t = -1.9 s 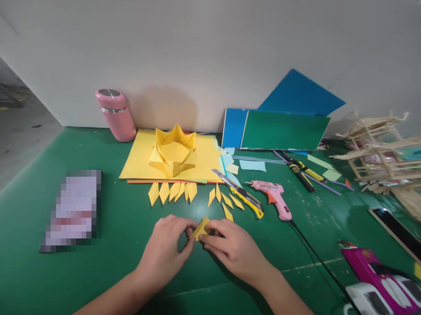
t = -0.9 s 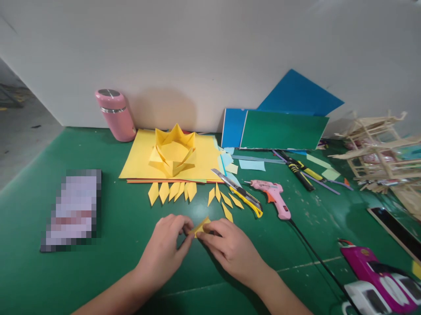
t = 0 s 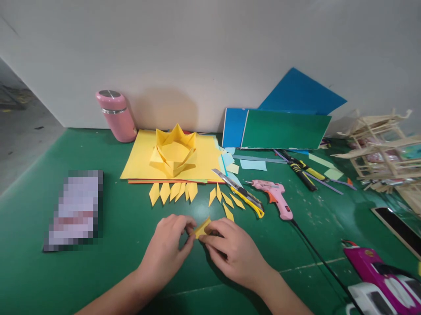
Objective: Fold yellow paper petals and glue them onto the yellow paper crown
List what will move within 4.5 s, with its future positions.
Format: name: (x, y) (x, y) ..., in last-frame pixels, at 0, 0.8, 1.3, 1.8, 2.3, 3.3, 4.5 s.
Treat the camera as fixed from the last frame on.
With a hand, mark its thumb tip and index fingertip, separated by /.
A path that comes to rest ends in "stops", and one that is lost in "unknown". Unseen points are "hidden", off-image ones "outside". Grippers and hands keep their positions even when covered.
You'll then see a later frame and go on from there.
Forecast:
small folded yellow paper piece: (202, 230) (208, 238) (209, 242) (209, 243) (209, 243) (208, 243) (204, 234)
left hand: (189, 232)/(195, 230) (189, 245)/(208, 242) (189, 245)/(207, 241) (188, 244)/(205, 242) (188, 243)/(205, 242) (190, 239)/(206, 238) (185, 245)/(207, 239)
right hand: (208, 242)/(196, 243) (213, 229)/(202, 221) (208, 225)/(203, 228) (207, 228)/(202, 234) (208, 228)/(204, 238) (211, 232)/(202, 235) (211, 229)/(208, 231)

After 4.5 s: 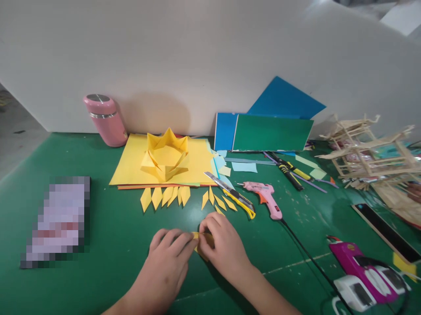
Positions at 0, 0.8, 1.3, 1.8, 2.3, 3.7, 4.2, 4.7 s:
small folded yellow paper piece: (197, 239) (201, 247) (201, 249) (201, 249) (201, 248) (204, 244) (199, 237) (201, 243)
left hand: (178, 252)/(201, 244) (181, 250)/(199, 242) (184, 250)/(198, 244) (185, 243)/(198, 245) (185, 241)/(199, 245) (186, 247)/(197, 247) (179, 244)/(199, 241) (178, 251)/(207, 247)
right hand: (204, 234)/(201, 236) (202, 234)/(198, 239) (200, 237)/(199, 244) (201, 238)/(197, 242) (203, 238)/(200, 245) (215, 236)/(209, 242) (201, 246)/(198, 249) (206, 249)/(203, 255)

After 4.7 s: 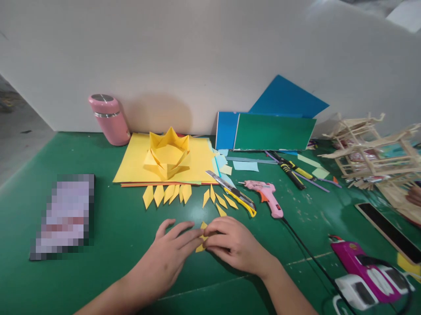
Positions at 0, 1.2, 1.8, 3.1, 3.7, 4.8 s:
left hand: (179, 247)/(207, 243) (184, 246)/(203, 243) (185, 248)/(201, 252) (191, 254)/(205, 254) (183, 253)/(205, 253) (187, 251)/(205, 256)
right hand: (207, 245)/(204, 251) (207, 244)/(205, 251) (208, 241)/(208, 247) (209, 241)/(205, 242) (210, 231)/(205, 241) (206, 238)/(195, 215)

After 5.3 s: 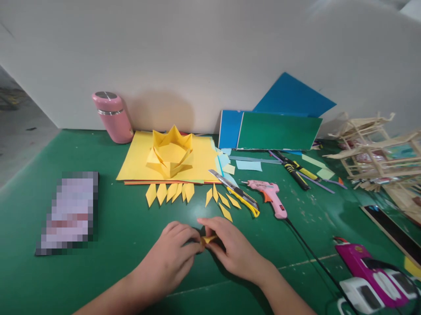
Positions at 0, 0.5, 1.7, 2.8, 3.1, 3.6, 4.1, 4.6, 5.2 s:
small folded yellow paper piece: (207, 239) (205, 239) (201, 244) (208, 242) (204, 232) (200, 234) (196, 235) (200, 236) (202, 233)
left hand: (192, 247)/(206, 254) (201, 243)/(194, 252) (198, 245)/(191, 259) (199, 242)/(191, 259) (198, 238)/(192, 253) (196, 239)/(191, 239) (193, 239)/(188, 219) (193, 241)/(198, 232) (197, 252)/(209, 249)
right hand: (210, 240)/(196, 223) (201, 241)/(201, 213) (197, 240)/(206, 250) (212, 223)/(206, 244) (199, 237)/(205, 245) (198, 239)/(210, 242) (201, 234)/(207, 246) (208, 229)/(209, 239) (209, 225)/(206, 230)

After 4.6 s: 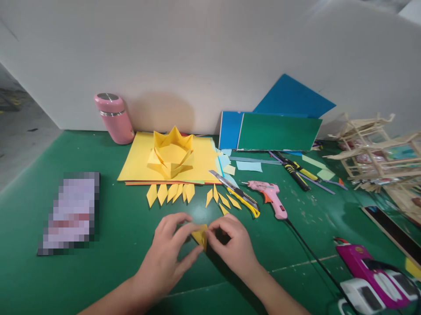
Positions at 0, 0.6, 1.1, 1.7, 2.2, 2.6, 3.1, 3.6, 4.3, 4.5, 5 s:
left hand: (194, 241)/(198, 232) (197, 252)/(210, 249) (193, 251)/(212, 244) (194, 250)/(212, 242) (194, 251)/(207, 245) (195, 250)/(208, 245) (196, 250)/(209, 246) (197, 249)/(210, 246) (198, 249)/(210, 245) (197, 250)/(210, 246) (195, 251)/(208, 239)
right hand: (208, 229)/(209, 239) (209, 225)/(207, 230) (209, 227)/(203, 231) (210, 228)/(204, 236) (208, 230)/(206, 239) (211, 230)/(204, 239) (210, 235)/(201, 236) (210, 235)/(200, 238) (212, 229)/(205, 236) stops

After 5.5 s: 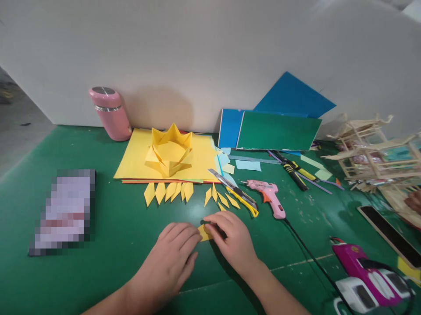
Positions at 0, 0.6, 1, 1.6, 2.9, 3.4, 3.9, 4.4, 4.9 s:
left hand: (195, 247)/(207, 242) (186, 237)/(199, 238) (188, 234)/(196, 238) (191, 236)/(195, 238) (191, 236)/(201, 241) (186, 235)/(197, 240) (196, 232)/(196, 240) (195, 231)/(196, 238) (194, 231)/(195, 233)
right hand: (209, 223)/(204, 225) (209, 227)/(199, 234) (196, 245)/(197, 243) (202, 229)/(202, 239) (202, 240)/(197, 239) (200, 237)/(198, 240) (201, 229)/(200, 237) (203, 229)/(202, 237) (204, 229)/(204, 236)

